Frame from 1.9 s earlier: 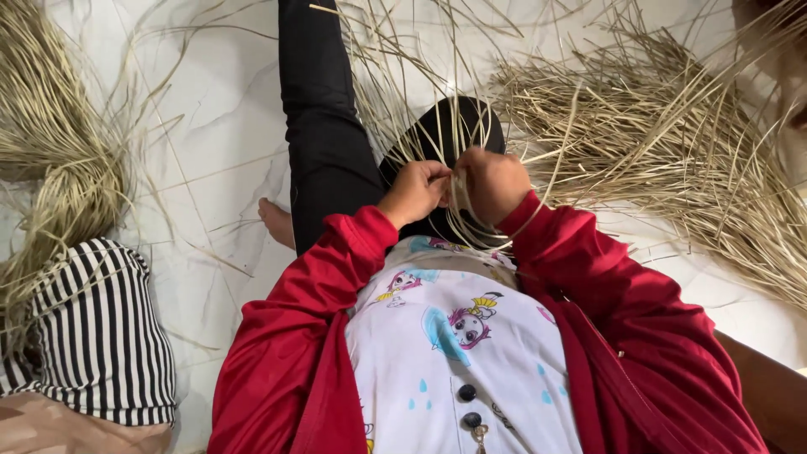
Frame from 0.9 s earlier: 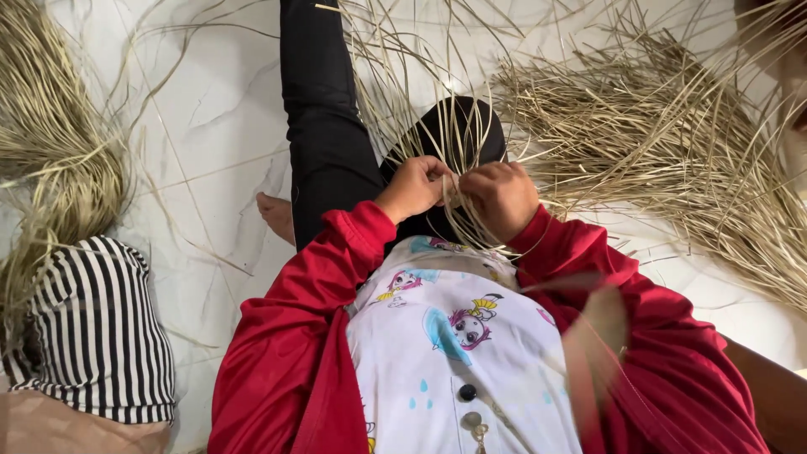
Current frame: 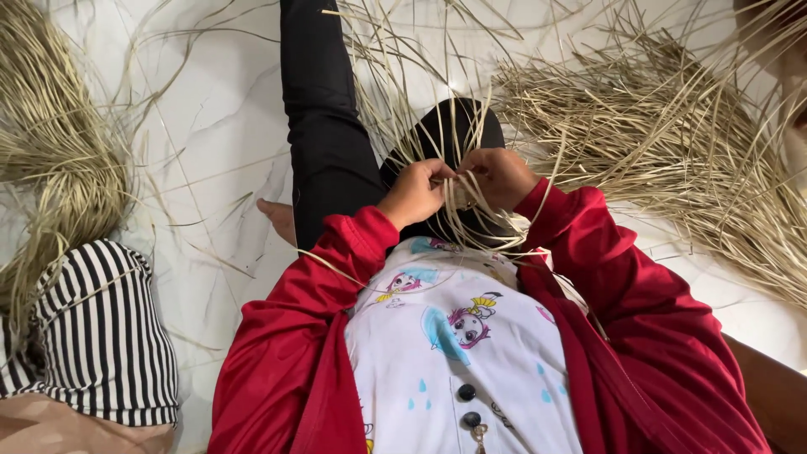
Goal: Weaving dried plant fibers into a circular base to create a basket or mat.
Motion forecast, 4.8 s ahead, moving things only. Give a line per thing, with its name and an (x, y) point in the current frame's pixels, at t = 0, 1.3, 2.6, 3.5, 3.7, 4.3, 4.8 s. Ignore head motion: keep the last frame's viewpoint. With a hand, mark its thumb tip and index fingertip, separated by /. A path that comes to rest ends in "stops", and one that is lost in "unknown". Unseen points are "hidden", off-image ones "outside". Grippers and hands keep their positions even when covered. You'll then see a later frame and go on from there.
small woven fiber base with long loose ends: (459, 194) (450, 189) (452, 193) (432, 157) (443, 167) (443, 171) (451, 177)
left hand: (448, 183)/(454, 177) (446, 173)/(450, 176) (437, 174)/(429, 175) (406, 140)/(405, 147) (415, 150)/(414, 155) (415, 154)/(414, 158) (421, 159)/(420, 161)
right hand: (466, 180)/(462, 178) (462, 205)/(463, 194) (571, 183)/(584, 192) (533, 294)/(537, 287) (602, 276)/(603, 274) (536, 162)/(531, 154) (532, 185)/(527, 192)

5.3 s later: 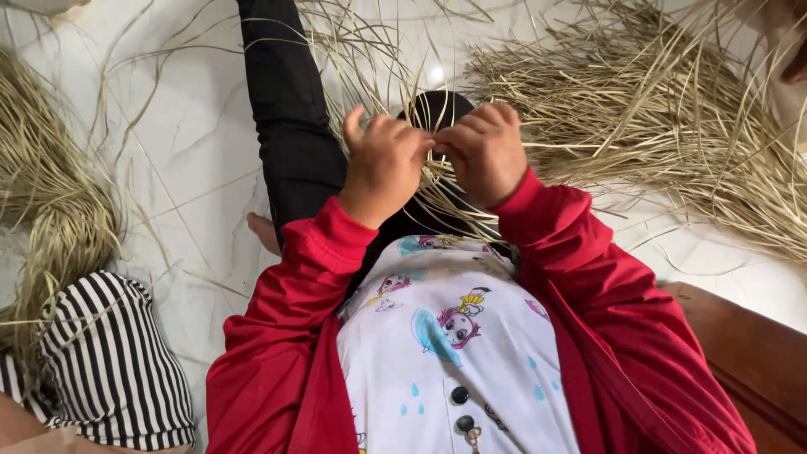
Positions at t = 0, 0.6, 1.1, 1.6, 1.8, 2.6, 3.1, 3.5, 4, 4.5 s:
small woven fiber base with long loose ends: (430, 180) (430, 180) (430, 180) (430, 180) (430, 180) (430, 180) (430, 180) (430, 180) (430, 180) (383, 183)
single dried fiber strand: (431, 139) (407, 125) (212, 76) (383, 82) (320, 84) (357, 93) (343, 126) (369, 135) (401, 146) (399, 158)
left hand: (428, 141)/(426, 133) (367, 157)/(366, 191) (246, 86)/(260, 62) (335, 93)/(333, 129) (131, 111)/(148, 117) (352, 97)/(363, 77) (205, 92)/(200, 86) (196, 79)/(194, 64) (406, 151)/(400, 155) (395, 169)/(397, 166)
right hand: (440, 144)/(441, 143) (452, 77)/(447, 84) (428, 77)/(415, 71) (466, 51)/(452, 55) (533, 55)/(527, 60) (387, 128)/(381, 126) (517, 177)/(511, 176) (656, 88)/(632, 104) (415, 155)/(419, 157) (414, 158)/(416, 158)

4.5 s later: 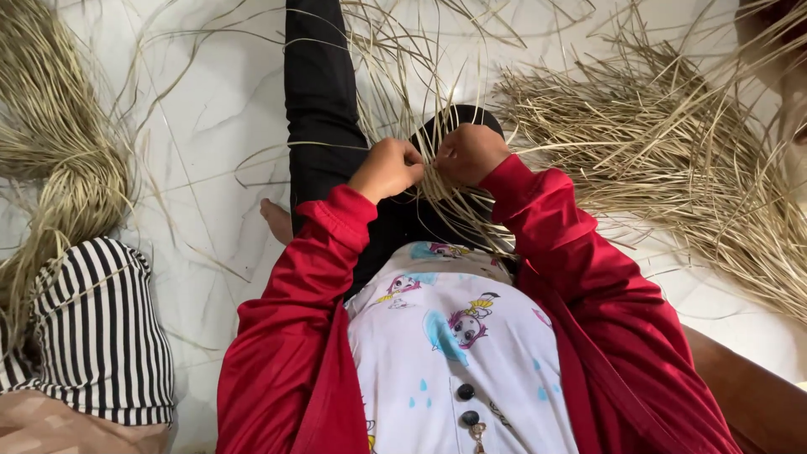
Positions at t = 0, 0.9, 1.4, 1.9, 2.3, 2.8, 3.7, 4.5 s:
small woven fiber base with long loose ends: (436, 182) (437, 183) (440, 185) (451, 186) (449, 186) (452, 186) (444, 185) (458, 182)
left hand: (421, 171)/(423, 168) (427, 169)/(428, 171) (430, 167)/(432, 174) (438, 171)/(438, 171) (434, 165)/(439, 172) (440, 169)/(443, 173) (448, 169)/(441, 174) (431, 95)/(425, 108)
right hand: (441, 163)/(442, 162) (452, 174)/(449, 173) (450, 179)/(439, 168) (459, 159)/(449, 164) (460, 170)/(450, 165) (465, 167)/(456, 166) (456, 202)/(453, 190) (528, 266)/(500, 266)

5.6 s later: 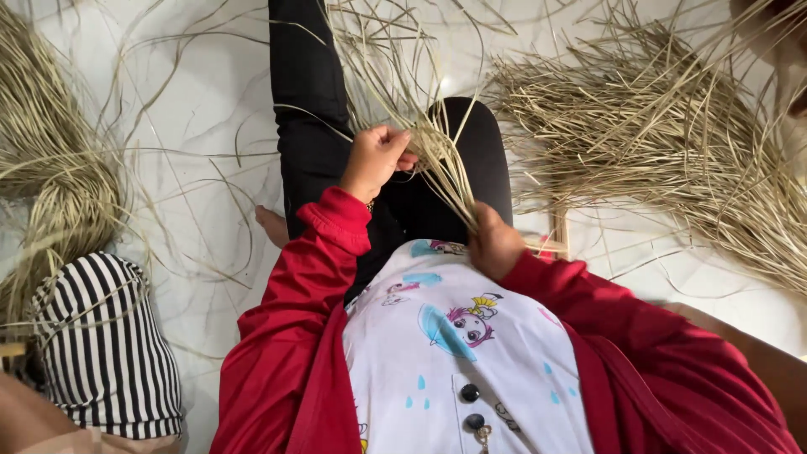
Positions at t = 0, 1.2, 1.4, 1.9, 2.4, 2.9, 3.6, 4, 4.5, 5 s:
small woven fiber base with long loose ends: (429, 141) (432, 178) stops
single dried fiber strand: hidden hidden (451, 125) (436, 117) (278, 72) (379, 50) (389, 84) (369, 107) (392, 103) (437, 121)
left hand: (408, 132)/(407, 140) (419, 134)/(422, 121) (463, 129)/(449, 122) (405, 130)/(407, 146) (404, 78)/(399, 66) (237, 55)/(259, 56) (343, 47)/(353, 36) (203, 49)/(194, 47) (192, 46)/(188, 28) (454, 200)/(466, 199)
right hand: (471, 237)/(477, 205) (516, 113)/(516, 113) (460, 128)/(461, 128) (493, 80)/(483, 80) (444, 92)/(433, 92) (542, 57)/(532, 60) (417, 111)/(413, 117) (540, 168)/(531, 167) (604, 163)/(598, 162) (464, 134)/(437, 125)

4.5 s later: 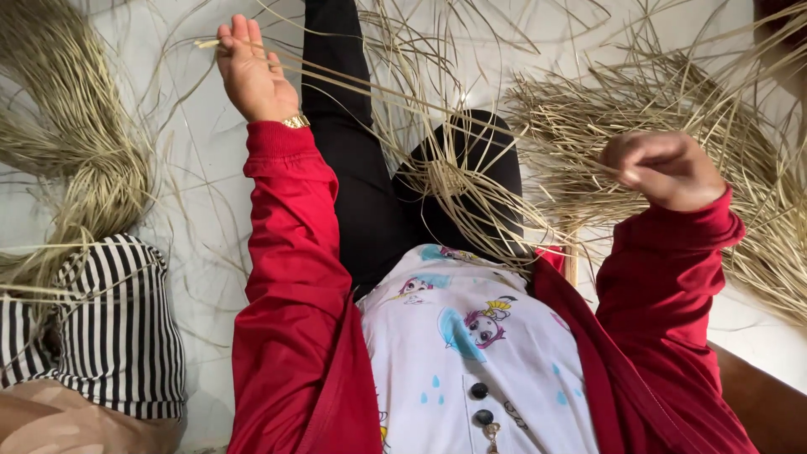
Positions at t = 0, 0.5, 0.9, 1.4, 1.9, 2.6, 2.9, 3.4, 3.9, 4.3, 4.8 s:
small woven fiber base with long loose ends: (445, 177) (443, 178) (443, 179) (449, 181) (442, 183) (447, 185) (447, 185) (458, 181) stops
single dried fiber strand: (416, 106) (459, 127) (435, 157) (438, 158) hidden hidden hidden hidden hidden hidden hidden
left hand: (228, 39)/(226, 22) (473, 203)/(485, 202) (432, 157)/(427, 160) (437, 169)/(432, 168) (437, 166)/(437, 171) (437, 165)/(438, 172) (439, 164)/(439, 172) (444, 165)/(447, 167) (444, 164)/(446, 171) (451, 169)/(449, 173) (448, 157)/(446, 167)
right hand: (622, 179)/(616, 177) (485, 141)/(459, 130) (450, 157)/(449, 161) (446, 158)/(443, 152) (446, 184)/(450, 184) (464, 170)/(453, 162) (455, 177)/(451, 167) (453, 158)/(452, 151) (454, 176)/(460, 169) (465, 157)/(472, 153) (473, 177)/(479, 169)

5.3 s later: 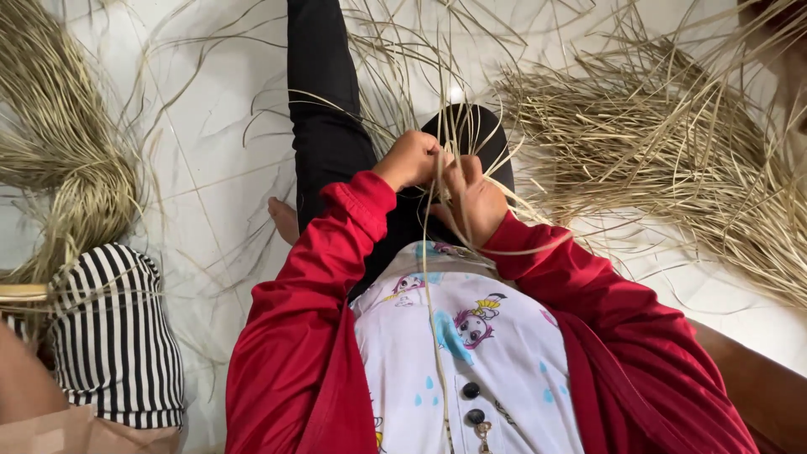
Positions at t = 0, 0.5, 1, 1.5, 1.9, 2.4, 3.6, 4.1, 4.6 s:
small woven fiber base with long loose ends: (444, 177) (446, 165) (443, 170) (434, 158) (441, 181) stops
single dried fiber strand: hidden hidden hidden hidden hidden hidden (440, 91) (319, 57) (437, 70)
left hand: (447, 157)/(440, 165) (435, 120)/(424, 125) (421, 108)/(412, 129) (415, 140)/(417, 146) (426, 157)/(425, 162) (423, 163)/(415, 151) (424, 86)/(431, 100) (137, 86)/(121, 78) (430, 86)/(440, 68)
right hand: (440, 198)/(445, 178) (471, 269)/(476, 275) (605, 248)/(612, 254) (462, 255)/(483, 206) (576, 289)/(576, 279) (525, 97)/(529, 95) (453, 80)/(447, 76) (520, 54)/(514, 55) (440, 88)/(438, 97)

